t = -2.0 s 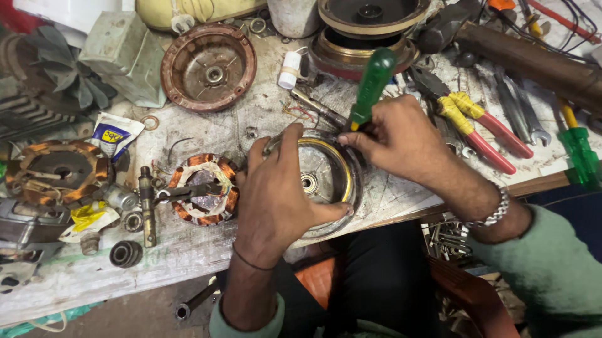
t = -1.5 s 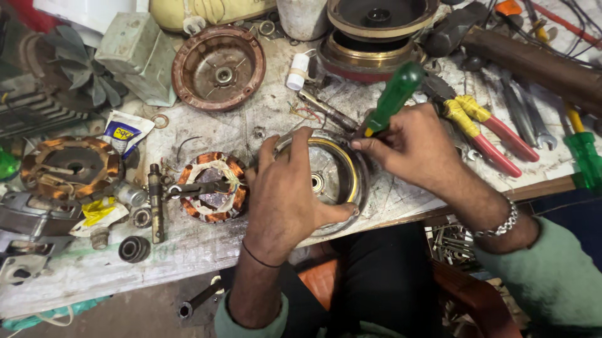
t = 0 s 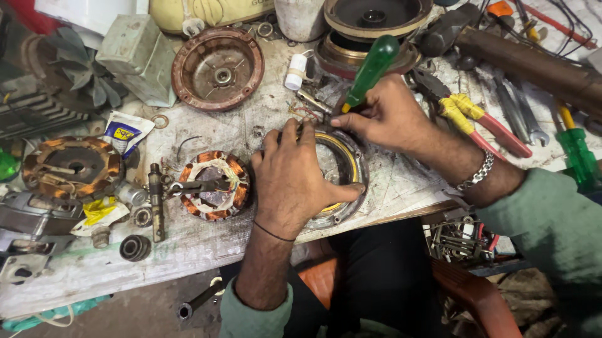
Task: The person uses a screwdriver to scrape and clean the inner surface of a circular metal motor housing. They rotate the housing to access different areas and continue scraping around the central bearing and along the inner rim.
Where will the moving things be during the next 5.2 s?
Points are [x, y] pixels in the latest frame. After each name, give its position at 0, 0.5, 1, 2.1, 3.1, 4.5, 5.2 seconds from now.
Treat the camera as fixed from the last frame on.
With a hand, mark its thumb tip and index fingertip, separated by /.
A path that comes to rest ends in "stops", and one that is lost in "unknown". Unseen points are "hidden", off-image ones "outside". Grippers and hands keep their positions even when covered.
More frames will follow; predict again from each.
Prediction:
green-handled screwdriver: [357, 93] [361, 96] [361, 100] [497, 121] [498, 141] [483, 197] [412, 193]
round motor housing with yellow ring: [315, 177] [315, 176] [315, 177] [334, 90] [345, 134] [344, 158] [330, 162]
left hand: [356, 193]/[306, 119] [356, 196]/[307, 124] [354, 196]/[307, 125] [316, 114]/[314, 77] [341, 167]/[341, 164] [311, 158]/[289, 132] [355, 212]/[301, 140]
right hand: [337, 124]/[341, 114] [345, 131]/[352, 123] [350, 131]/[358, 125] [455, 124]/[464, 112] [458, 141]/[472, 130] [452, 200]/[469, 161] [382, 198]/[378, 181]

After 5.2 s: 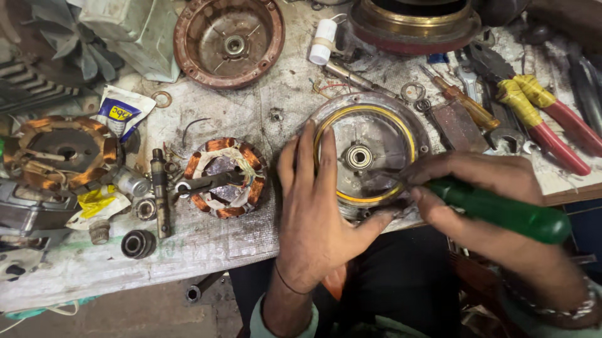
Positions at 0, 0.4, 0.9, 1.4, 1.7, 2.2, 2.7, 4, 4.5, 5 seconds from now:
green-handled screwdriver: [456, 195] [461, 189] [471, 219] [439, 204] [422, 203] [416, 202] [403, 213] [411, 220] [414, 214] [398, 213]
round motor housing with yellow ring: [362, 156] [364, 165] [366, 169] [363, 175] [360, 175] [358, 171] [362, 170] [364, 165] stops
left hand: [387, 214]/[329, 129] [403, 230]/[315, 143] [406, 238]/[329, 129] [406, 241]/[329, 132] [415, 224]/[327, 124] [410, 211]/[332, 125] [386, 228]/[321, 134] [389, 220]/[320, 130] [387, 215]/[319, 131] [386, 220]/[316, 132]
right hand: [418, 198]/[414, 178] [418, 189]/[419, 165] [435, 211]/[433, 180] [402, 195]/[409, 174] [384, 196]/[388, 180] [381, 194]/[383, 180] [372, 203]/[370, 179] [371, 204]/[368, 186] [368, 202]/[362, 186] [359, 212]/[356, 196]

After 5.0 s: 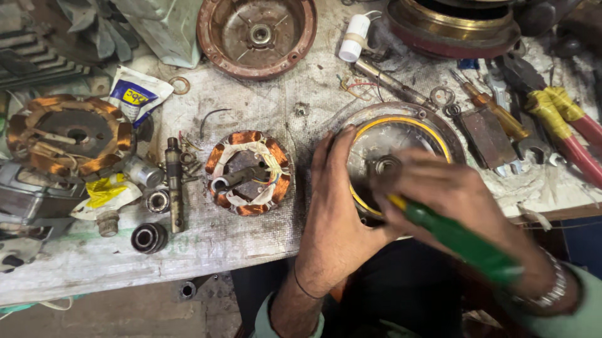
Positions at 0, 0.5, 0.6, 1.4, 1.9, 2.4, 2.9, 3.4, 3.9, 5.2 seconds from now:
green-handled screwdriver: [423, 217] [423, 226] [426, 222] [421, 224] [417, 221] [421, 212] [423, 204] [425, 187] [442, 182] [421, 187]
right hand: [381, 214]/[380, 197] [382, 211]/[381, 194] [380, 216]/[379, 198] [384, 223]/[381, 202] [376, 218]/[371, 197] [372, 203]/[381, 196] [381, 201]/[374, 180] [390, 192]/[382, 167] [393, 179]/[386, 164] [390, 181]/[392, 160]

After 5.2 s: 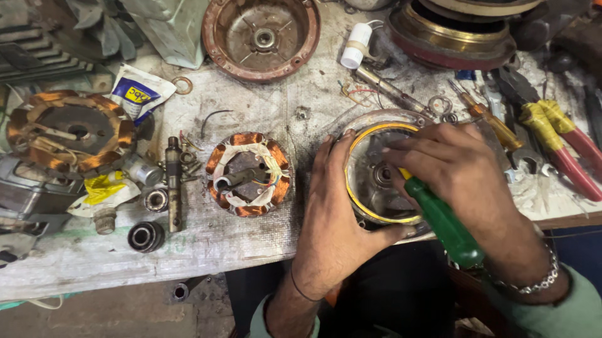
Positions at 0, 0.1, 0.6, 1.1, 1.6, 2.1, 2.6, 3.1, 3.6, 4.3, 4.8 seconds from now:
green-handled screwdriver: [420, 193] [424, 205] [422, 200] [414, 198] [414, 200] [410, 203] [410, 205] [432, 218] [429, 208] [439, 204] [436, 220]
left hand: [407, 232]/[345, 135] [408, 230]/[345, 134] [409, 230]/[344, 135] [409, 232]/[344, 137] [411, 231]/[345, 136] [409, 230]/[345, 136] [409, 231]/[343, 137] [414, 229]/[345, 135] [416, 238]/[343, 134] [418, 216]/[344, 134] [414, 213]/[343, 134]
right hand: [390, 186]/[392, 166] [394, 187]/[392, 169] [392, 191]/[386, 166] [385, 189]/[382, 161] [388, 193]/[379, 167] [387, 191]/[380, 163] [374, 196]/[368, 176] [385, 201]/[379, 186] [392, 194]/[386, 179] [393, 198]/[390, 187] [392, 204]/[389, 189]

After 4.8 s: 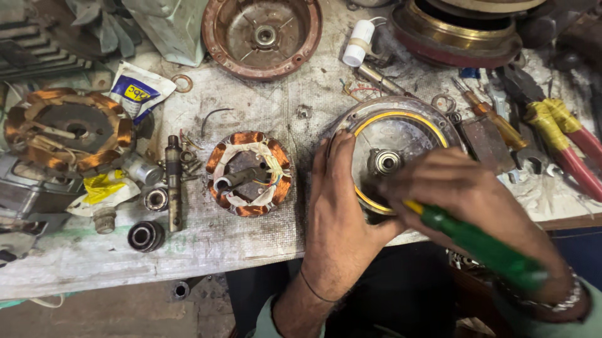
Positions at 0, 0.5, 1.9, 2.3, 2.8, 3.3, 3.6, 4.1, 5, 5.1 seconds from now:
green-handled screwdriver: [439, 220] [423, 209] [415, 203] [426, 193] [415, 186] [416, 185] [432, 187] [435, 191] [413, 199] [415, 204]
left hand: [417, 213]/[346, 134] [417, 216]/[339, 133] [418, 219]/[339, 134] [418, 220]/[340, 135] [411, 216]/[341, 137] [419, 215]/[340, 137] [442, 234]/[347, 148] [437, 238]/[344, 146] [430, 229]/[330, 135] [432, 229]/[331, 135]
right hand: [395, 204]/[392, 189] [377, 201]/[370, 180] [379, 194]/[372, 170] [384, 180]/[380, 163] [388, 175]/[381, 150] [387, 178]/[379, 151] [398, 177]/[394, 154] [401, 183]/[399, 156] [378, 198]/[375, 166] [379, 204]/[371, 173]

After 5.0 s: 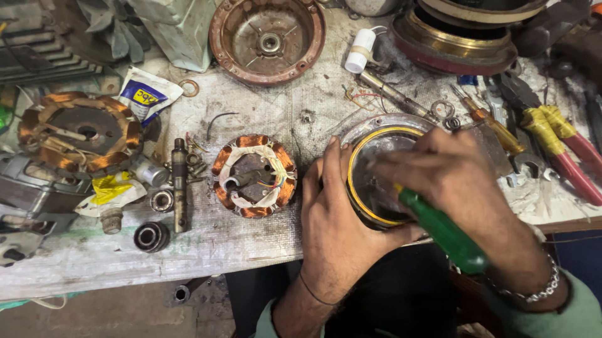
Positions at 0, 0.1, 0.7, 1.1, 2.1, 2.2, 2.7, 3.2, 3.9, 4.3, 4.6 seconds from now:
green-handled screwdriver: [414, 203] [416, 207] [413, 206] [420, 193] [435, 196] [427, 198] [425, 208] [426, 210] [423, 213] [414, 212] [433, 198]
left hand: [431, 232]/[333, 139] [433, 232]/[334, 139] [429, 233]/[338, 142] [427, 233]/[336, 141] [427, 234]/[346, 136] [417, 242]/[350, 140] [411, 238]/[342, 137] [409, 236]/[338, 135] [414, 234]/[388, 168] [404, 233]/[408, 180] [421, 243]/[344, 138]
right hand: [379, 202]/[377, 170] [380, 207]/[373, 177] [379, 207]/[374, 170] [381, 193]/[378, 167] [398, 186]/[398, 162] [393, 186]/[396, 165] [392, 207]/[388, 185] [394, 204]/[387, 183] [394, 210]/[399, 181] [450, 232]/[434, 196] [456, 249]/[435, 194]

